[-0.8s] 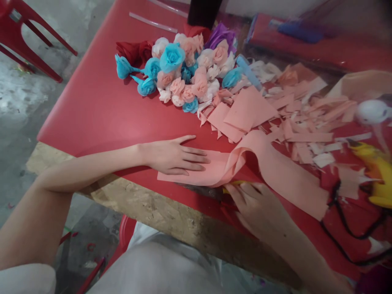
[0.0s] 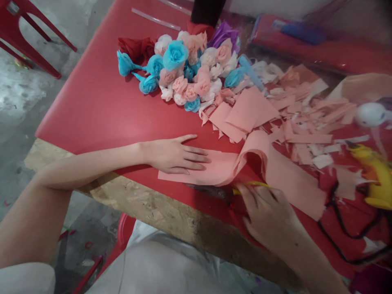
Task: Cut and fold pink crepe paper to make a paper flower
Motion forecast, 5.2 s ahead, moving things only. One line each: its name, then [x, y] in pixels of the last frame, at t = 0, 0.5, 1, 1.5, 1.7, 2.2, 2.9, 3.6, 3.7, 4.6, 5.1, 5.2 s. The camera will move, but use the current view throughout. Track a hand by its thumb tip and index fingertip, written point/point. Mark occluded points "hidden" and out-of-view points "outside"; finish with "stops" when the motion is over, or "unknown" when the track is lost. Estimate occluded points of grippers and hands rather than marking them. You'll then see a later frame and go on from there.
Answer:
scissors with yellow and red handles: [230, 194] [214, 192] [211, 189] [213, 192] [215, 193] [230, 197] [237, 199] [220, 194] [219, 192] [222, 199] [220, 204] [224, 204]
pink crepe paper strip: [249, 152] [246, 149] [241, 151] [244, 148] [246, 148] [253, 151] [254, 150] [246, 152] [245, 152] [249, 152] stops
right hand: [244, 202]/[236, 183] [219, 196]/[219, 184] [219, 193]/[213, 178] [226, 190]/[217, 184] [228, 192]/[217, 184] [243, 199]/[231, 190] [251, 209]/[243, 187] [231, 200]/[222, 182] [230, 199]/[221, 182] [236, 201]/[224, 191] [237, 210]/[221, 190] [242, 209]/[225, 190]

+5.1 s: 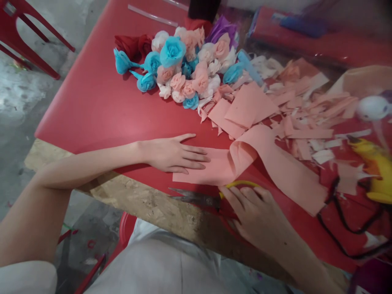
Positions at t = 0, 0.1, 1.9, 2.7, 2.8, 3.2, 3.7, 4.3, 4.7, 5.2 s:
scissors with yellow and red handles: [219, 201] [223, 201] [298, 204] [280, 199] [279, 199] [279, 205] [276, 206] [267, 204] stops
pink crepe paper strip: [248, 149] [248, 148] [256, 147] [253, 150] [253, 150] [253, 149] [260, 150] [259, 152] [255, 152] [256, 152]
left hand: [188, 172]/[205, 174] [187, 172]/[206, 173] [204, 165]/[192, 170] [211, 170]/[215, 168] [209, 172]/[216, 166] [210, 169]/[218, 166] [209, 173]/[228, 173] [214, 180]/[233, 177] [205, 179]/[227, 177] [213, 178]/[235, 180]
right hand: [237, 206]/[220, 187] [241, 205]/[224, 187] [278, 199]/[286, 186] [285, 202]/[291, 186] [282, 203]/[289, 185] [276, 207]/[286, 190] [274, 206]/[279, 192] [256, 206]/[274, 191] [257, 206]/[276, 191] [262, 206]/[274, 189]

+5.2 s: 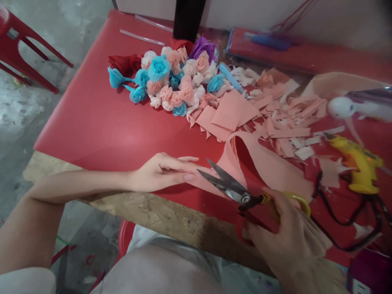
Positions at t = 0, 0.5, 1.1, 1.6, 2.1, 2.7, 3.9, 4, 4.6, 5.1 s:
scissors with yellow and red handles: [252, 201] [254, 200] [250, 201] [249, 201] [248, 202] [246, 200] stops
left hand: [197, 177]/[216, 178] [191, 177]/[212, 173] [194, 177]/[217, 174] [195, 178]/[216, 176] [195, 178]/[214, 179] [196, 176]/[212, 176] [195, 179]/[208, 182] [196, 180]/[209, 181] [194, 178]/[210, 179] [195, 175]/[207, 173]
right hand: [249, 203]/[258, 186] [256, 202]/[260, 188] [244, 204]/[254, 187] [245, 203]/[254, 188] [249, 203]/[253, 187] [248, 202]/[247, 184] [259, 207]/[253, 184] [259, 207]/[253, 184] [260, 206]/[253, 185] [253, 204]/[250, 186]

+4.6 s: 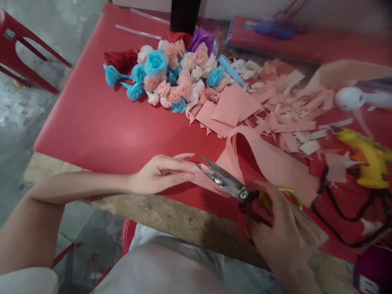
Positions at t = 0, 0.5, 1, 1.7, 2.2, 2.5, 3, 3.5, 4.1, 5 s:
left hand: [193, 176]/[210, 177] [194, 174]/[206, 171] [191, 172]/[206, 169] [192, 168]/[207, 171] [190, 171]/[208, 171] [190, 172]/[205, 171] [189, 170]/[201, 165] stops
right hand: [263, 203]/[255, 182] [256, 201]/[252, 183] [255, 200]/[252, 181] [246, 196]/[254, 172] [241, 195]/[255, 174] [245, 196]/[256, 175] [247, 194]/[257, 173] [250, 195]/[260, 174] [254, 200]/[251, 176] [259, 202]/[246, 184]

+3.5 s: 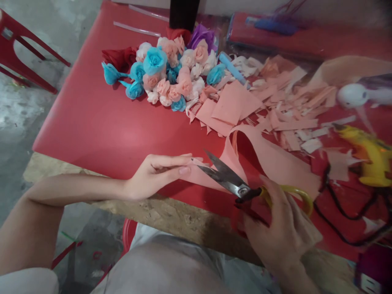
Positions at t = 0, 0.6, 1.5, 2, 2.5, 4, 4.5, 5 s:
scissors with yellow and red handles: [248, 194] [244, 195] [244, 194] [240, 194] [240, 191] [301, 176] [342, 183] outside
pink crepe paper strip: [230, 149] [230, 149] [231, 149] [230, 147] [229, 145] [242, 145] [231, 145] [231, 144]
left hand: [188, 170]/[199, 161] [188, 171]/[201, 164] [189, 169]/[200, 163] [190, 164]/[199, 158] [189, 162]/[205, 156] [184, 141]/[189, 137] [154, 166]/[155, 189] [165, 146]/[178, 144]
right hand: [251, 195]/[262, 173] [255, 199]/[252, 175] [260, 201]/[247, 183] [248, 199]/[238, 182] [242, 198]/[239, 170] [260, 176]/[267, 156] [274, 182]/[265, 172] [313, 193]/[303, 205]

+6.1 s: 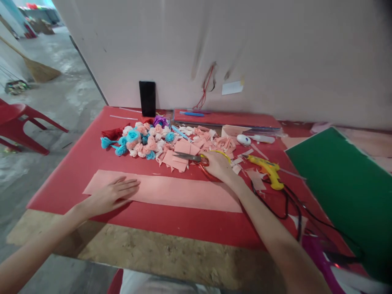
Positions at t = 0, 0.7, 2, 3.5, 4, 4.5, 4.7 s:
pink crepe paper strip: [168, 191] [166, 184] [154, 191] [208, 133] [220, 131] [218, 146] [213, 151]
left hand: [128, 197]/[140, 190] [136, 180]/[140, 179] [137, 184]/[152, 183] [194, 136]/[192, 140] [202, 159]/[211, 155] [198, 152]/[202, 154] [198, 151]/[201, 152]
right hand: [204, 160]/[198, 156] [190, 194]/[183, 189] [185, 207]/[179, 206] [213, 106]/[211, 111] [228, 114]/[231, 94] [226, 126]/[222, 131] [219, 127]/[212, 126]

